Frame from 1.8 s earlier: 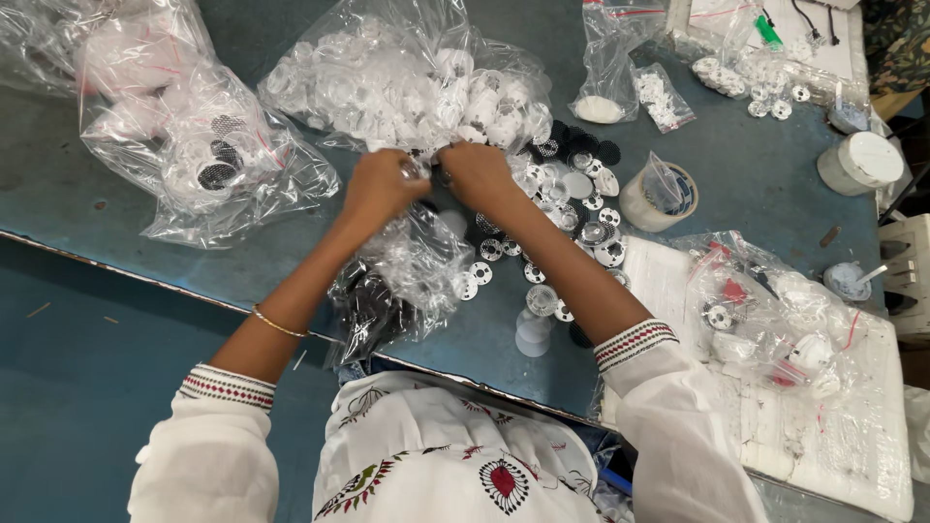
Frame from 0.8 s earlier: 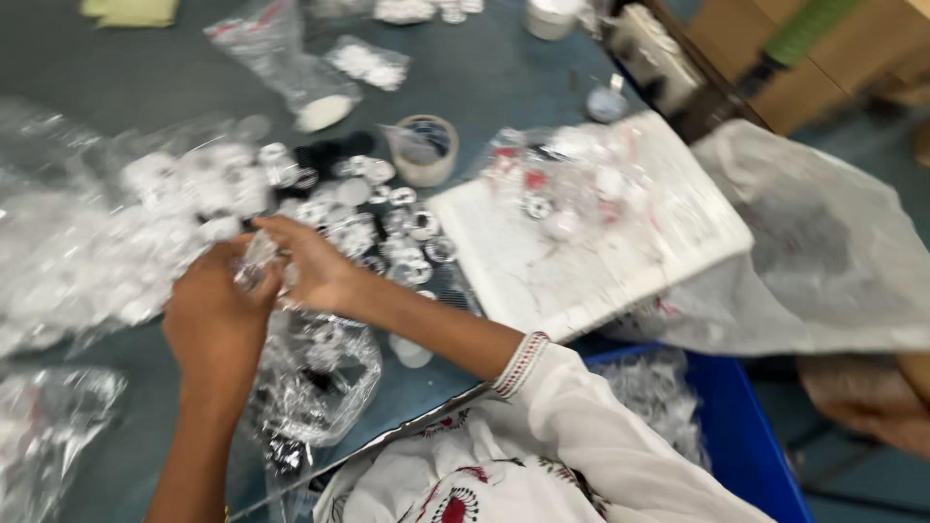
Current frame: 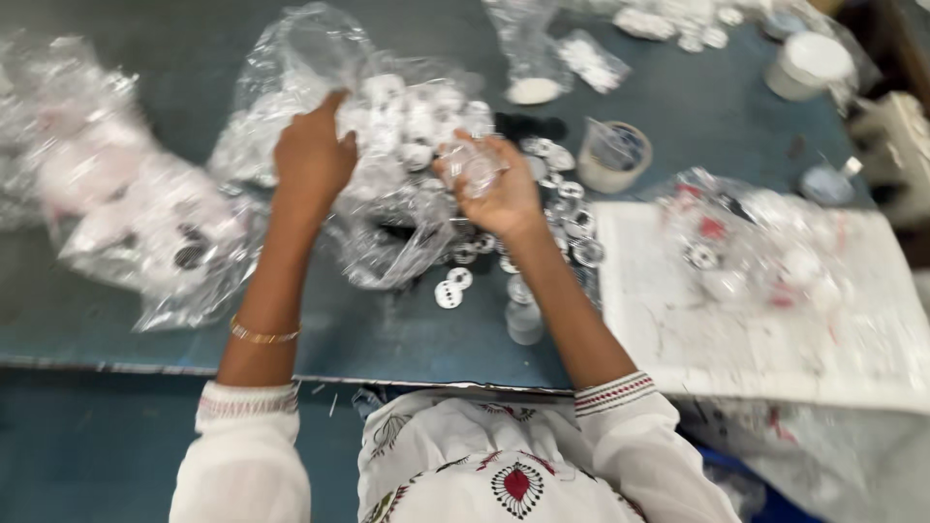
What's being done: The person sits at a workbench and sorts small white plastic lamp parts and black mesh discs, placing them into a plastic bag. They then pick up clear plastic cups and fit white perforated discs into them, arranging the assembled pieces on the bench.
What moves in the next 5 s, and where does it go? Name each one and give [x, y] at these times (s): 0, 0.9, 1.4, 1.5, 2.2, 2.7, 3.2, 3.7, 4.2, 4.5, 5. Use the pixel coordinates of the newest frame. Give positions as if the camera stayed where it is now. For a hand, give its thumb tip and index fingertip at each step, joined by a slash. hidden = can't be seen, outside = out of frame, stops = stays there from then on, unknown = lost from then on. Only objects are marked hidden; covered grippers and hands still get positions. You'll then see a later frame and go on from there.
clear plastic bag of black mesh discs: [389, 232] [353, 307] [334, 334] [313, 358] [285, 308] [308, 295] [309, 306] [303, 310] [304, 304] [305, 310] [300, 312]
large plastic bag of clear cups: [298, 102] [297, 122] [301, 137] [301, 137] [301, 137] [301, 137] [301, 137] [301, 137] [301, 137] [289, 141] [296, 128]
handful of clear plastic cups: [472, 164] [315, 95] hidden hidden hidden hidden hidden hidden hidden hidden hidden
handful of clear plastic cups: hidden hidden [505, 172] [503, 170] [513, 170] [493, 159] [476, 190] [482, 171] [382, 104] [320, 112] hidden
left hand: [353, 132]/[345, 90] [304, 212]/[296, 208] [280, 240]/[272, 215] [258, 249]/[247, 222] [156, 223]/[148, 213] [263, 290]/[221, 250] [264, 309]/[237, 281] [261, 310]/[236, 282] [261, 310]/[240, 283] [261, 313]/[243, 287] [256, 317]/[237, 291]
right hand: [490, 140]/[460, 134] [300, 83]/[289, 93] [507, 192]/[497, 153] [506, 192]/[490, 157] [511, 188]/[515, 160] [471, 179]/[496, 165] [474, 221]/[485, 180] [483, 176]/[463, 163] [382, 134]/[368, 89] [291, 121]/[314, 115] [287, 22]/[307, 69]

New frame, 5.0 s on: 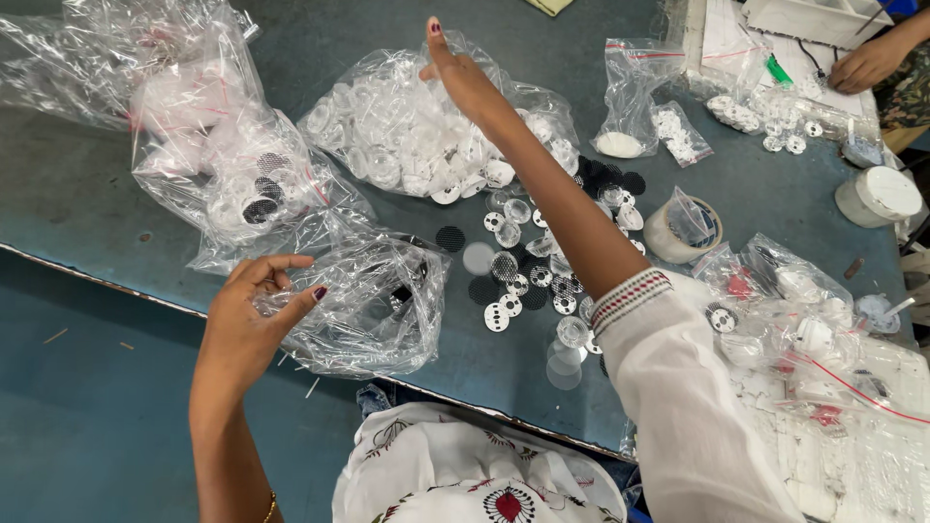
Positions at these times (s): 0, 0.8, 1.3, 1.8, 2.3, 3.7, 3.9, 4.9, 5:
clear plastic bag of black mesh discs: [363, 302] [371, 303] [369, 299] [370, 299] [368, 297] [340, 292] [345, 288] [339, 297] [338, 296]
handful of clear plastic cups: hidden [507, 205] [507, 203] [504, 205] [500, 203] [491, 195] [506, 167] hidden hidden
left hand: [321, 296]/[308, 264] [315, 285]/[307, 276] [319, 286]/[310, 279] [320, 281]/[313, 274] [319, 281]/[313, 271] [290, 276]/[287, 270] [292, 274]/[290, 267] [283, 280]/[278, 276] [278, 281]/[271, 277]
right hand: [428, 21]/[419, 67] [496, 231]/[507, 192] [514, 225]/[499, 196] [507, 216]/[505, 204] [497, 213]/[488, 186] [485, 211]/[478, 180] [499, 181]/[490, 152] unknown

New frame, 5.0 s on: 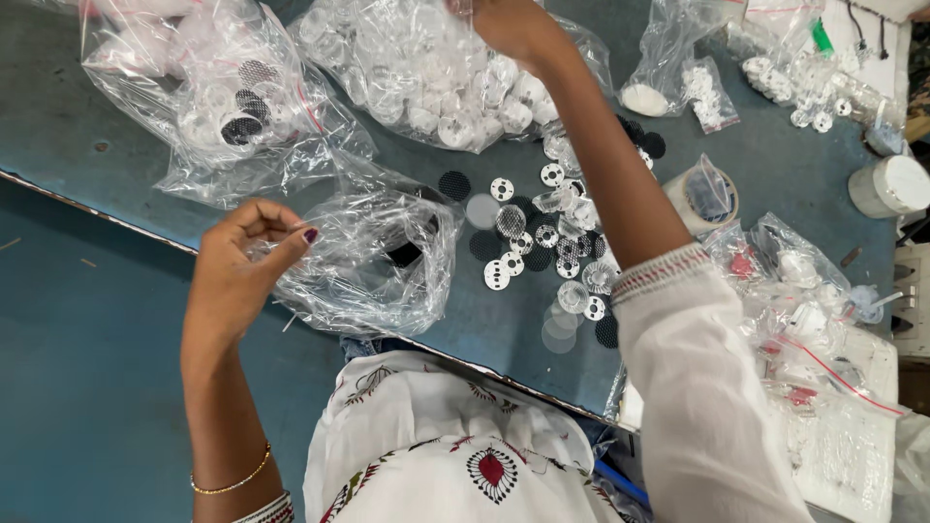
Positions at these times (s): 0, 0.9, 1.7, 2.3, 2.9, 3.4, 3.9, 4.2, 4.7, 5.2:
clear plastic bag of black mesh discs: [368, 254] [339, 219] [345, 220] [338, 223] [336, 225] [341, 225] [348, 226] [350, 225] stops
large plastic bag of clear cups: hidden [437, 91] [437, 91] [437, 91] [437, 91] [437, 91] [437, 91] [437, 91] [424, 47] [424, 62]
handful of clear plastic cups: hidden [561, 179] [572, 183] [591, 158] [584, 223] [579, 215] [625, 156] [582, 31] [508, 5] hidden
left hand: [304, 233]/[296, 227] [246, 202]/[231, 208] [250, 204]/[237, 210] [238, 206]/[221, 216] [237, 211]/[220, 221] [242, 209]/[224, 217] [251, 205]/[236, 220] [256, 204]/[245, 214] [262, 202]/[251, 202] [261, 203]/[253, 213]

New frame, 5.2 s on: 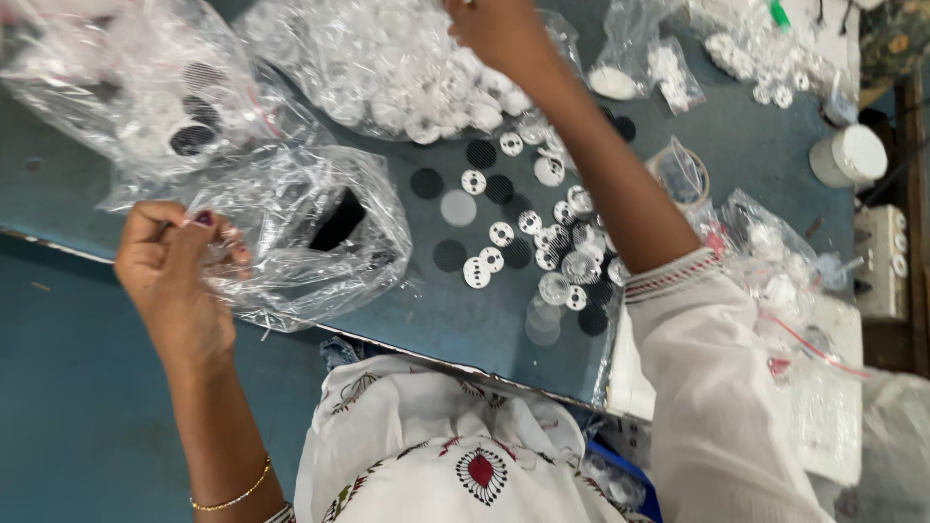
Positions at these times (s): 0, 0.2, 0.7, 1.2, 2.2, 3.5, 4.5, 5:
clear plastic bag of black mesh discs: [310, 237] [308, 231] [291, 229] [298, 229] [309, 228] [332, 224] [319, 228] [317, 231]
handful of clear plastic cups: hidden hidden [607, 217] [560, 141] [548, 94] outside hidden hidden
left hand: [199, 219]/[191, 230] [197, 229]/[199, 243] [184, 244]/[192, 258] [193, 242]/[196, 252] [207, 224]/[214, 240] [229, 220]/[236, 232] [218, 228]/[223, 243] [219, 228]/[222, 244]
right hand: outside/[452, 4] [562, 132]/[558, 135] [596, 227]/[606, 201] [560, 140]/[588, 135] [540, 111]/[550, 78] outside [547, 145]/[558, 117] [528, 163]/[543, 127]

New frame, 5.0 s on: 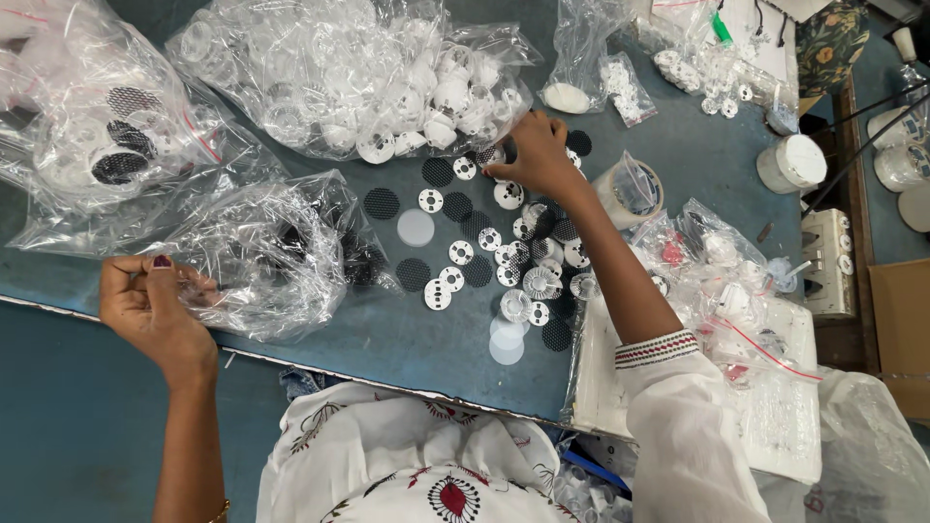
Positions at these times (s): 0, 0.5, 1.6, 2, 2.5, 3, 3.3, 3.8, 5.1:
clear plastic bag of black mesh discs: [272, 257] [270, 258] [276, 256] [275, 258] [276, 257] [289, 259] stops
handful of clear plastic cups: [497, 154] [602, 129] [548, 179] [548, 214] [555, 205] [560, 128] [470, 16] outside hidden
left hand: [161, 260]/[165, 277] [164, 268]/[166, 281] [166, 265]/[170, 283] [164, 264]/[169, 283] [168, 265]/[171, 284] [171, 257]/[177, 275] [178, 256]/[181, 272] [186, 261]/[188, 272] [180, 266]/[181, 285]
right hand: [490, 178]/[504, 142] [603, 102]/[595, 107] [535, 182]/[558, 181] [533, 232]/[555, 207] [542, 223]/[553, 204] [581, 111]/[552, 110] [467, 22]/[471, 10] [370, 3]/outside unknown

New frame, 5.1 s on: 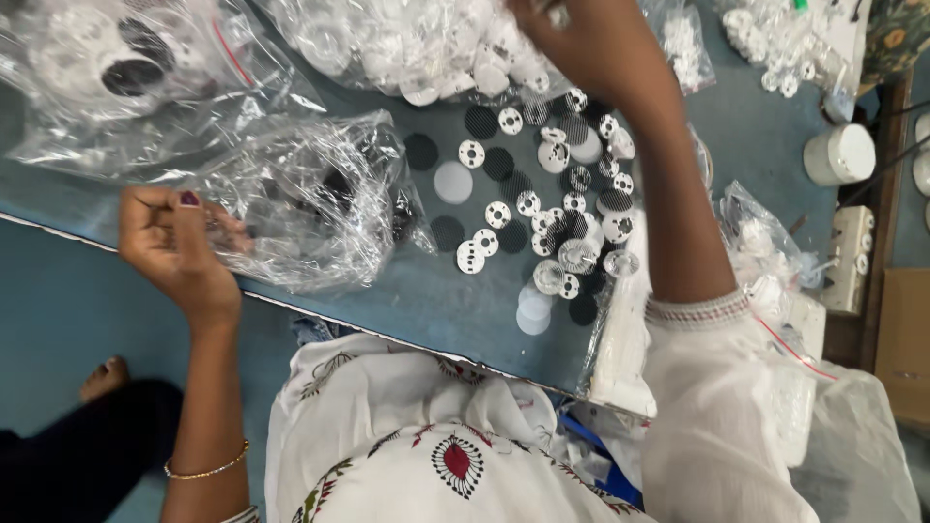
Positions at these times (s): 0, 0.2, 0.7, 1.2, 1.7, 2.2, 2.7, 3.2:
clear plastic bag of black mesh discs: [312, 200] [307, 202] [335, 165] [336, 174] [289, 171] [260, 199] [255, 169] [267, 174]
handful of clear plastic cups: [567, 264] [567, 264] [570, 269] [603, 243] [600, 257] [703, 237] [679, 273] [671, 255]
left hand: [187, 196]/[189, 218] [184, 198]/[186, 219] [224, 162]/[227, 171] [215, 157]/[228, 166] [187, 176]/[189, 189] [161, 193]/[164, 206] [144, 189]/[142, 189] [161, 189]/[161, 204]

